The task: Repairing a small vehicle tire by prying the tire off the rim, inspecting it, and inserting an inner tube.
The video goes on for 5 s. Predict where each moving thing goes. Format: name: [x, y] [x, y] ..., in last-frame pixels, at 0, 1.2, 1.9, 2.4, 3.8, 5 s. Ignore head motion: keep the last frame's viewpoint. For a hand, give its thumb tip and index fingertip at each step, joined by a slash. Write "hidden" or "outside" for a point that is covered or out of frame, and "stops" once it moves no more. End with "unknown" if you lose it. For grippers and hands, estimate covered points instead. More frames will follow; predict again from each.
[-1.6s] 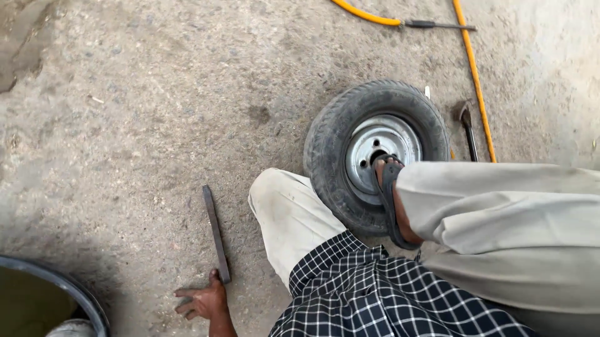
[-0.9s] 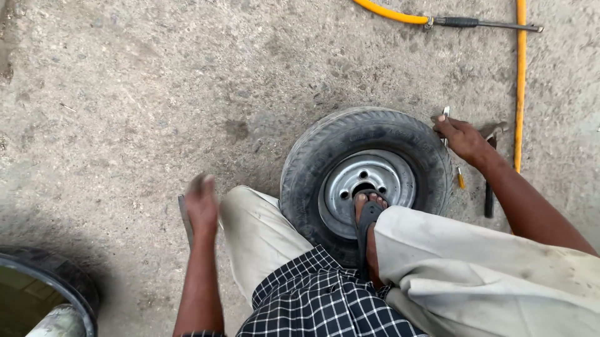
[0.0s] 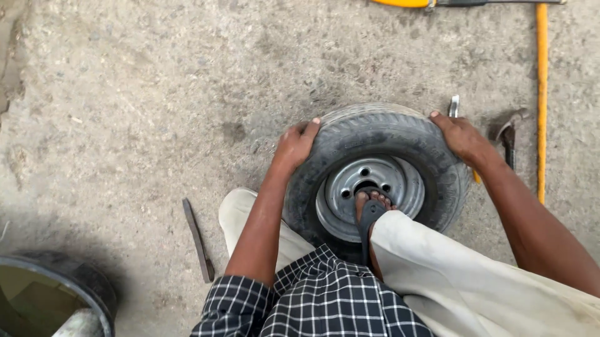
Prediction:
left hand: [317, 123]/[307, 125] [355, 126]/[365, 128] [355, 143]/[361, 144] [354, 152]/[370, 153] [353, 148]/[365, 153] [356, 149]/[370, 152]
right hand: [434, 113]/[441, 125] [414, 162]/[417, 156] [367, 166]/[371, 150] [368, 151]/[361, 146] [371, 172]/[371, 165] [372, 173]/[374, 171]

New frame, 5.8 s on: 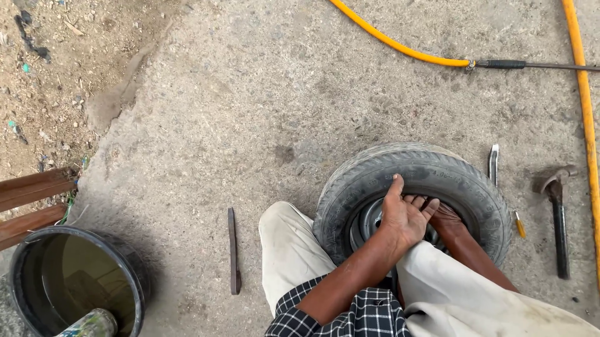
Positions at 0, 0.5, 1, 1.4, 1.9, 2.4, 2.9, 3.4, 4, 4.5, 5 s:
dark rubber inner tube: hidden hidden hidden hidden hidden [432, 185] [440, 200] [429, 193] [436, 204] [441, 211] [444, 201]
left hand: [398, 177]/[418, 182] [403, 169]/[420, 176] [414, 171]/[422, 173] [422, 184]/[423, 181] [424, 186]/[421, 189] [424, 190]/[418, 201] [439, 189]/[421, 204] [435, 188]/[423, 203] [410, 216]/[411, 211] [440, 203]/[446, 195] [441, 195]/[442, 193]
right hand: [421, 204]/[421, 194] [424, 208]/[425, 206] [423, 214]/[434, 192] [431, 205]/[433, 188] [437, 206]/[439, 199] [441, 205]/[445, 207] [438, 213]/[456, 213] [443, 203]/[449, 205] [441, 211]/[449, 215] [446, 210]/[450, 209] [450, 201]/[454, 199]

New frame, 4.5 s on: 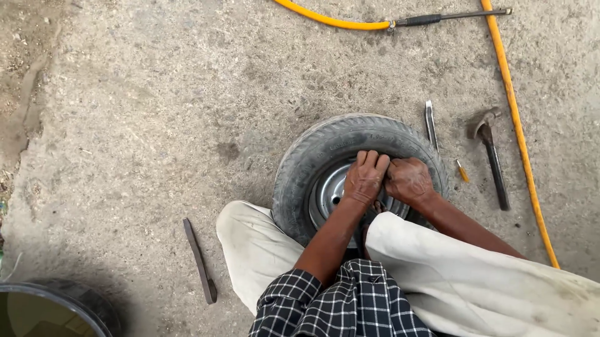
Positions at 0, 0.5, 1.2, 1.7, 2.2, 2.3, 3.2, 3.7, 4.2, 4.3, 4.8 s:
dark rubber inner tube: [384, 178] [384, 167] [390, 167] [385, 177] [384, 174] [383, 172] [378, 165] [390, 166] [371, 169] stops
left hand: [382, 170]/[385, 162] [380, 163]/[381, 161] [384, 174]/[384, 167] [382, 164]/[382, 165] [379, 174]/[380, 173] [379, 177]/[380, 175] [373, 195]/[378, 183] [382, 174]/[385, 171] [372, 199]/[378, 191] [369, 200]/[375, 191] [366, 207]/[373, 197]
right hand: [388, 176]/[391, 173] [390, 166]/[393, 164] [390, 172]/[395, 169] [389, 172]/[392, 168] [384, 181]/[391, 176] [380, 179]/[391, 173] [395, 201]/[399, 173] [399, 185]/[399, 162] [389, 211]/[398, 196] [385, 208]/[393, 186] [396, 215]/[394, 192]

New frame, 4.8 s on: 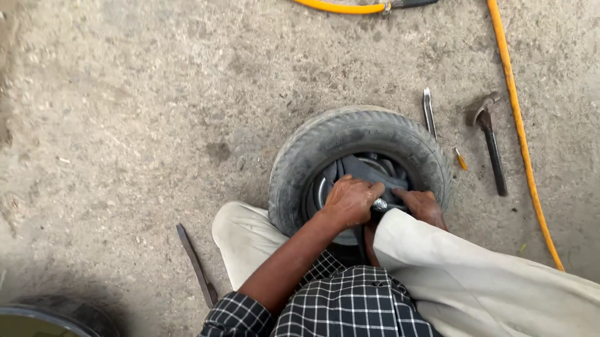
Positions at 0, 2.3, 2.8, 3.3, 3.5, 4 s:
small grey tire on steel rim: [359, 183] [385, 168] [396, 156] [391, 164] [382, 171] [380, 161]
dark rubber inner tube: [367, 174] [402, 161] [402, 161] [402, 161] [402, 161] [392, 170]
left hand: [365, 209]/[373, 199] [329, 172]/[291, 127] [337, 164]/[298, 118] [336, 173]/[291, 131] [328, 177]/[275, 156] [293, 226]/[306, 213]

